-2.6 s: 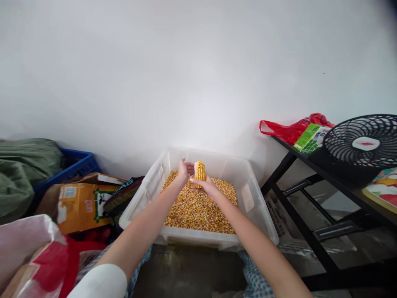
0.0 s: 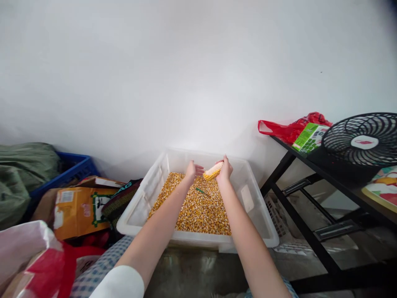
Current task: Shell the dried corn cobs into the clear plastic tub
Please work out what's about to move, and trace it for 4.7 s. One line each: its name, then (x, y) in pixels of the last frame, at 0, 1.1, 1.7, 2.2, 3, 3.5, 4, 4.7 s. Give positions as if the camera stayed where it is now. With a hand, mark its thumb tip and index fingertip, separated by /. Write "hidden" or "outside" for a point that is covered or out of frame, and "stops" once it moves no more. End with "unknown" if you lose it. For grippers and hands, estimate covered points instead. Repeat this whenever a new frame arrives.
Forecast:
dried yellow corn cob: (213, 172) (215, 172) (219, 171) (207, 170) (199, 170) (198, 169) (196, 171) (200, 167)
left hand: (194, 161)/(203, 168) (199, 162)/(208, 170) (212, 163)/(217, 172) (200, 162)/(201, 166) (193, 157)/(189, 157) (191, 155)/(191, 160) (193, 155)/(192, 160) (203, 159)/(202, 162)
right hand: (226, 156)/(222, 162) (229, 157)/(223, 163) (231, 164)/(227, 167) (217, 161)/(212, 164) (205, 166)/(201, 174) (202, 167)/(198, 175) (198, 168)/(195, 175) (206, 165)/(201, 176)

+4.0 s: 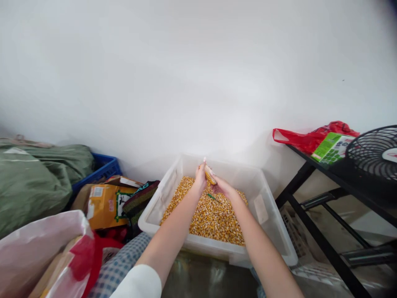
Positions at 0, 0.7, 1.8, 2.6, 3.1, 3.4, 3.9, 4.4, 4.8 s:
dried yellow corn cob: (210, 175) (213, 172) (220, 172) (218, 172) (223, 174) (220, 177) (223, 176) (221, 176) (219, 175)
left hand: (207, 160)/(206, 165) (217, 165)/(215, 167) (219, 165)/(220, 166) (214, 166)/(217, 169) (222, 168)/(225, 170) (219, 168)/(223, 171) (221, 167)/(223, 169) (220, 168)/(219, 170) (217, 167)/(218, 171)
right hand: (212, 173)/(209, 180) (219, 170)/(214, 181) (222, 166)/(217, 169) (223, 169)/(217, 176) (227, 167)/(220, 171) unknown

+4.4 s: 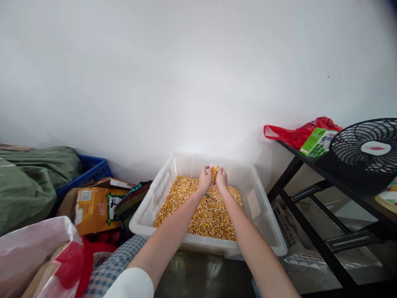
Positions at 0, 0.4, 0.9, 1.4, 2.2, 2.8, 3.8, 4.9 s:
dried yellow corn cob: (214, 174) (212, 173) (211, 173) (214, 174) (212, 172) (219, 174) (212, 174) (207, 180)
left hand: (213, 166)/(212, 168) (210, 165)/(211, 169) (208, 165)/(211, 170) (211, 166)/(213, 170) (205, 164)/(209, 167) (221, 171)/(217, 170) (213, 166)/(218, 173) (203, 167)/(209, 178)
right hand: (221, 166)/(215, 168) (216, 166)/(214, 166) (216, 165)/(212, 166) (218, 165)/(213, 167) (218, 165)/(212, 165) (226, 164)/(223, 163) (216, 168)/(215, 163) (209, 173)/(208, 176)

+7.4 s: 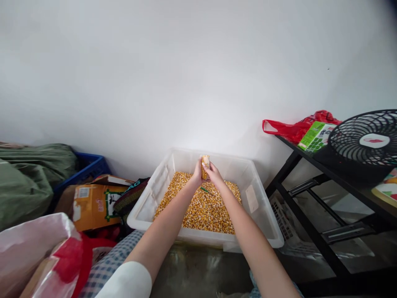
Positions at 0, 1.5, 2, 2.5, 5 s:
dried yellow corn cob: (205, 166) (211, 171) (206, 176) (213, 173) (195, 171)
left hand: (202, 158)/(211, 166) (209, 162)/(209, 174) (210, 169)/(213, 173) (209, 159)/(215, 168) (189, 160)/(199, 164)
right hand: (203, 165)/(202, 160) (212, 165)/(213, 169) (209, 168)/(209, 171) (222, 159)/(217, 165) (198, 168)/(195, 171)

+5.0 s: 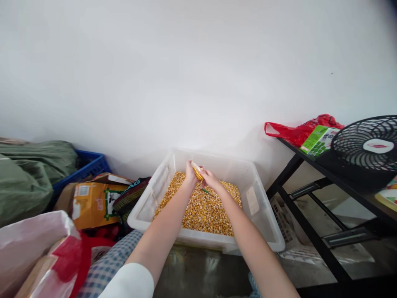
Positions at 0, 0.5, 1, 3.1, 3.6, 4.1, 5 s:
right hand: (200, 169)/(197, 171) (199, 169)/(197, 170) (198, 170)/(197, 171) (196, 172)/(196, 175) (197, 173)/(197, 176) (197, 174)/(197, 181) (200, 170)/(198, 172)

